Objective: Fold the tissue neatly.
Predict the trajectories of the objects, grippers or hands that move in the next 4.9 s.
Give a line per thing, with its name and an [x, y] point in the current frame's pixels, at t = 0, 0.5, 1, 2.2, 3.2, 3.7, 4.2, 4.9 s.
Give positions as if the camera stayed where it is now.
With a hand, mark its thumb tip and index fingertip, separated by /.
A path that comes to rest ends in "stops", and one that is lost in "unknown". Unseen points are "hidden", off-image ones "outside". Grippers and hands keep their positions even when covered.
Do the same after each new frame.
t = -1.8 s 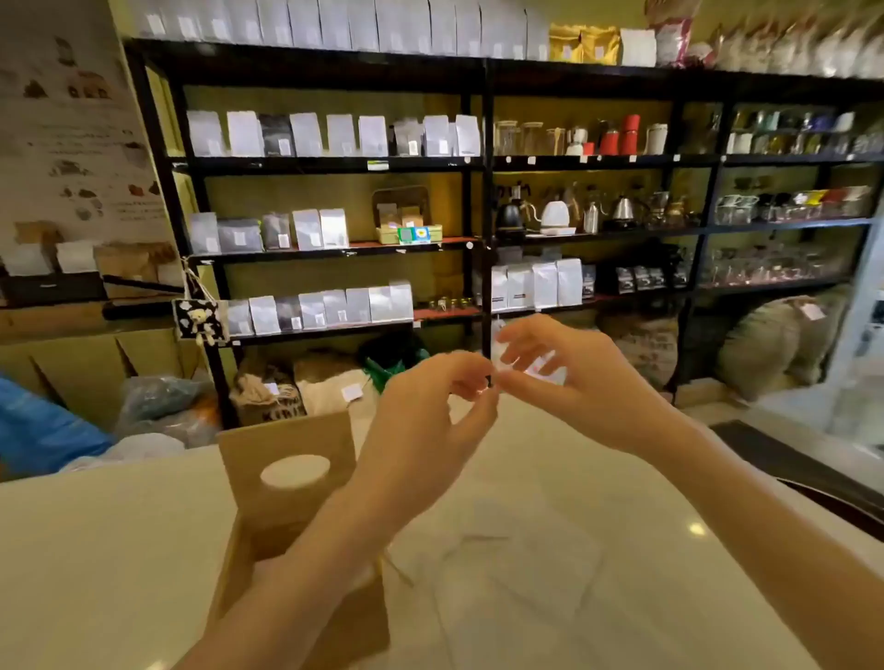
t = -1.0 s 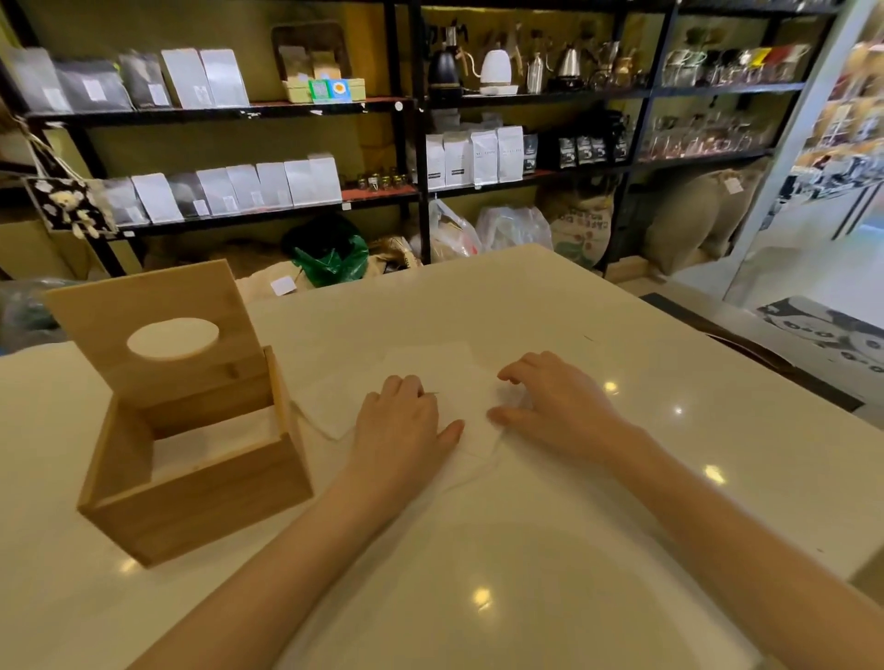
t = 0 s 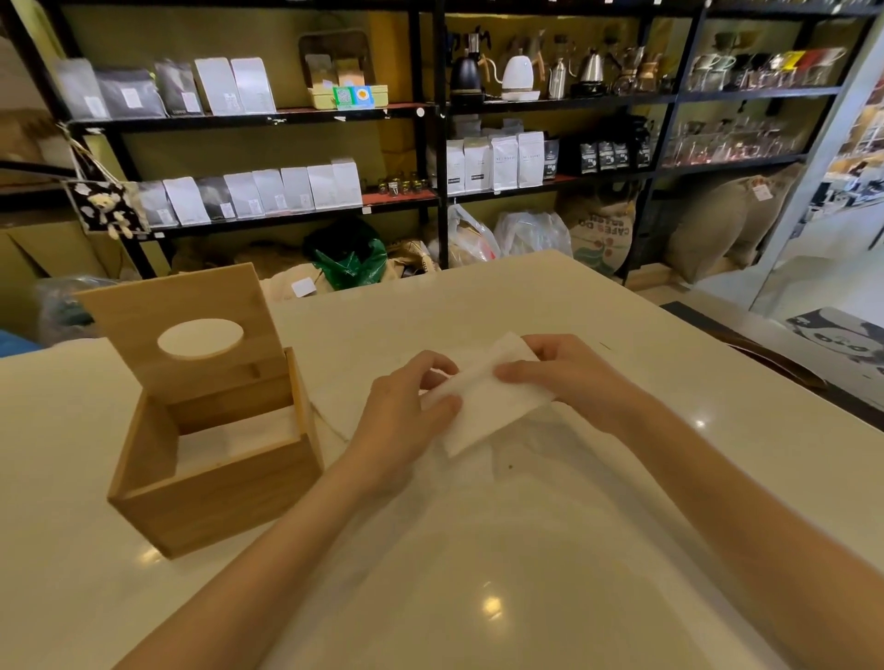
white folded tissue: [488, 397] [475, 506] [465, 579] [451, 579] [451, 579] hidden hidden hidden
white folded tissue: [453, 467] hidden hidden [451, 451] [451, 541] [450, 561] [445, 571] [445, 571]
left hand: [457, 392]/[462, 372] [449, 476]/[455, 454] [426, 547]/[438, 508] [426, 414]/[418, 408] [412, 510]/[424, 489] [409, 538]/[405, 527] [430, 408]/[413, 412] [418, 350]/[420, 351]
right hand: [494, 371]/[486, 365] [492, 456]/[490, 462] [466, 532]/[464, 530] [483, 429]/[479, 424] [487, 495]/[459, 484] [485, 524]/[466, 514] [480, 429]/[472, 420] [473, 346]/[472, 341]

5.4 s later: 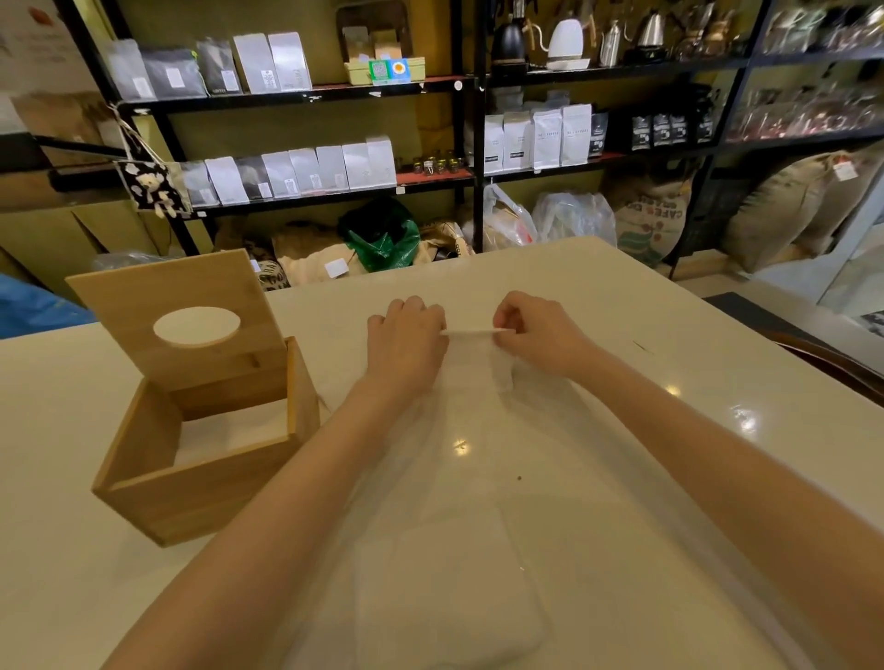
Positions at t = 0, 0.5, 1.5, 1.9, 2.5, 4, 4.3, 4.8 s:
white folded tissue: [471, 345] [492, 438] [451, 579] [450, 586] [450, 586] hidden hidden hidden
white folded tissue: [352, 415] [352, 415] [352, 415] [352, 415] [400, 378] [438, 598] [444, 598] [446, 592]
left hand: [441, 323]/[440, 321] [458, 412]/[454, 400] [399, 537]/[396, 525] [397, 392]/[393, 380] [362, 391]/[350, 376] [407, 516]/[414, 511] [411, 536]/[411, 494] [410, 558]/[414, 533]
right hand: [497, 334]/[495, 326] [490, 356]/[487, 378] [460, 515]/[467, 518] [421, 375]/[415, 381] [399, 345]/[381, 341] [470, 531]/[495, 549] [474, 542]/[503, 509] [466, 552]/[465, 526]

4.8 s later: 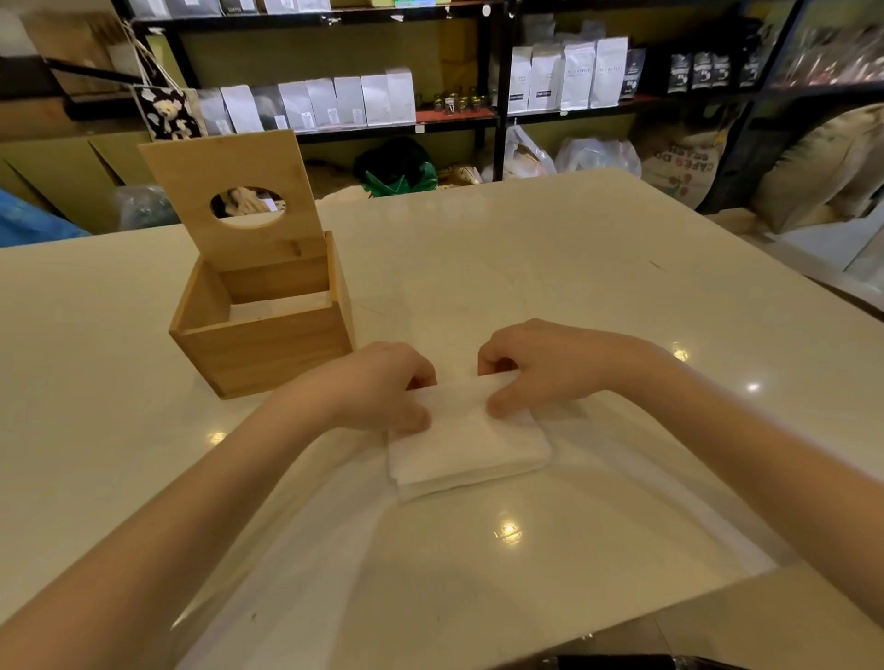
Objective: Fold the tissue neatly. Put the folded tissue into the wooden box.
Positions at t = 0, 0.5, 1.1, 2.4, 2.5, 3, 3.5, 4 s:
white folded tissue: [467, 431] [409, 364] [226, 259] [268, 294] [267, 295] [271, 305] stops
left hand: [435, 411]/[438, 398] [384, 355]/[393, 340] [211, 237]/[216, 242] [225, 264]/[233, 266] [241, 269]/[243, 262] [235, 306]/[247, 310] [186, 202]/[165, 204] [216, 220]/[226, 233]
right hand: [484, 409]/[483, 394] [445, 308]/[437, 324] [295, 233]/[294, 243] [298, 251]/[299, 256] [292, 259]/[289, 267] [297, 289]/[315, 289] [305, 180]/[306, 175] [304, 205]/[292, 206]

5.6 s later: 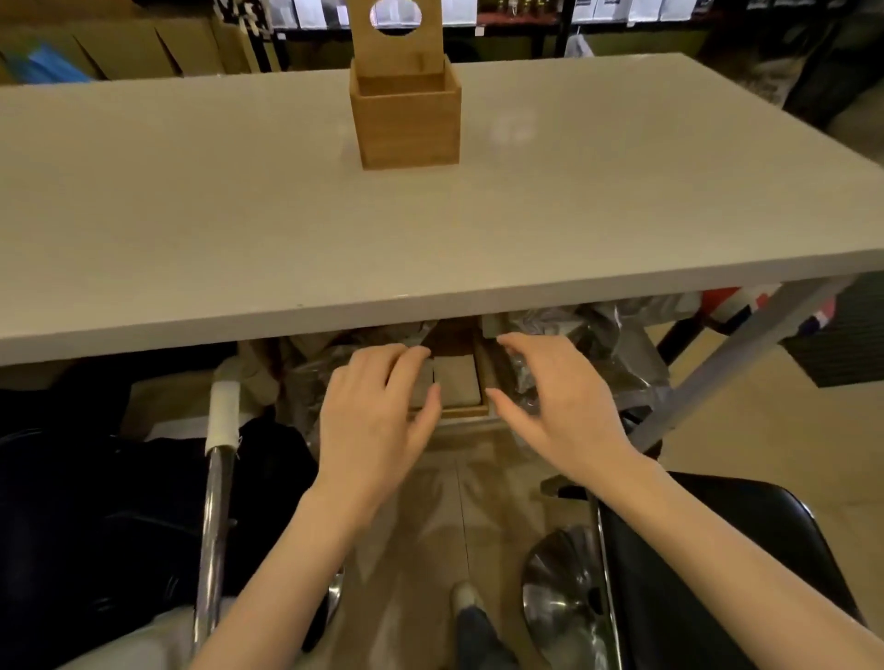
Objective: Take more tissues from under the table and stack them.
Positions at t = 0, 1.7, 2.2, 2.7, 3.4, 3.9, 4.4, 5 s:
stack of white tissues: [418, 387] hidden [418, 389] [427, 400] [468, 325] [461, 197] [461, 203] [463, 183]
stack of white tissues: [457, 380] [457, 387] [456, 385] [484, 390] [610, 318] [568, 145] [553, 141] [556, 158]
right hand: [489, 389]/[497, 337] [454, 387]/[451, 357] [456, 386]/[455, 357] [481, 387]/[475, 366] [579, 292]/[577, 291] [548, 147]/[544, 168] [529, 161]/[514, 158] [507, 129]/[491, 124]

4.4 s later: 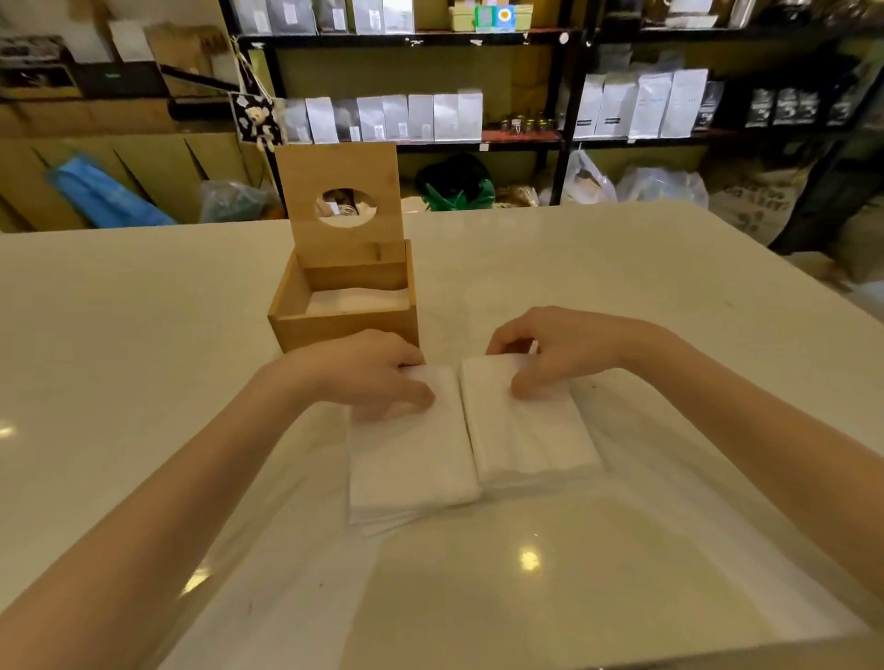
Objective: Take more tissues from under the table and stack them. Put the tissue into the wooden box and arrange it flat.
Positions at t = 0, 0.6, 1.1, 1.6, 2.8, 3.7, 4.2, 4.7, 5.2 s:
stack of white tissues: [412, 445] [405, 440] [508, 338] [526, 390] [525, 406] [539, 368] [469, 365] [342, 219] [341, 247]
stack of white tissues: [528, 421] [529, 466] [529, 466] [529, 466] [535, 484] hidden hidden [327, 260] [321, 265]
left hand: [442, 392]/[435, 386] [423, 390]/[435, 375] [515, 289]/[520, 286] [536, 347]/[531, 332] [482, 399]/[473, 415] [480, 386]/[459, 395] [437, 350]/[458, 318] [309, 208]/[311, 216] [292, 200]/[293, 216]
right hand: [506, 387]/[488, 372] [474, 352]/[455, 340] [540, 335]/[507, 336] [550, 388]/[542, 423] [555, 393]/[557, 413] [555, 346]/[540, 340] [459, 322]/[450, 313] [425, 145]/[394, 226] [385, 224]/[382, 241]

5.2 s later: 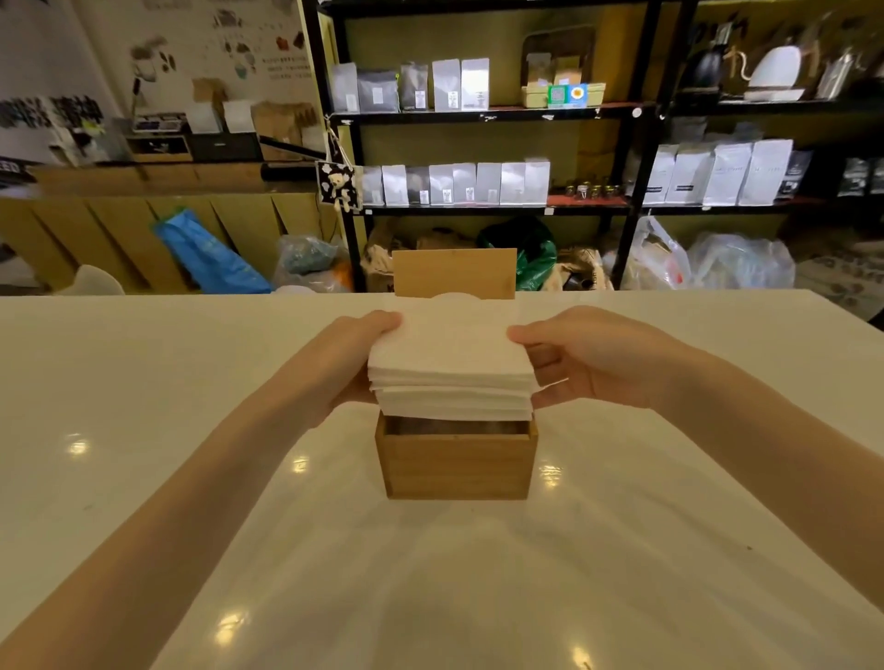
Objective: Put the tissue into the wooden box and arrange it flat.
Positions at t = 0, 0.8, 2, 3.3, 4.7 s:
stack of white tissues: [452, 356] [455, 367] [475, 417] [476, 434] [472, 437]
stack of white tissues: [453, 403] [454, 418] [476, 472] hidden hidden
left hand: [407, 307]/[406, 324] [407, 327]/[419, 358] [427, 387]/[415, 385] [431, 415]/[413, 437] [443, 395]/[430, 388]
right hand: [503, 336]/[491, 347] [501, 344]/[499, 355] [504, 371]/[515, 371] [494, 388]/[510, 399] [503, 373]/[514, 388]

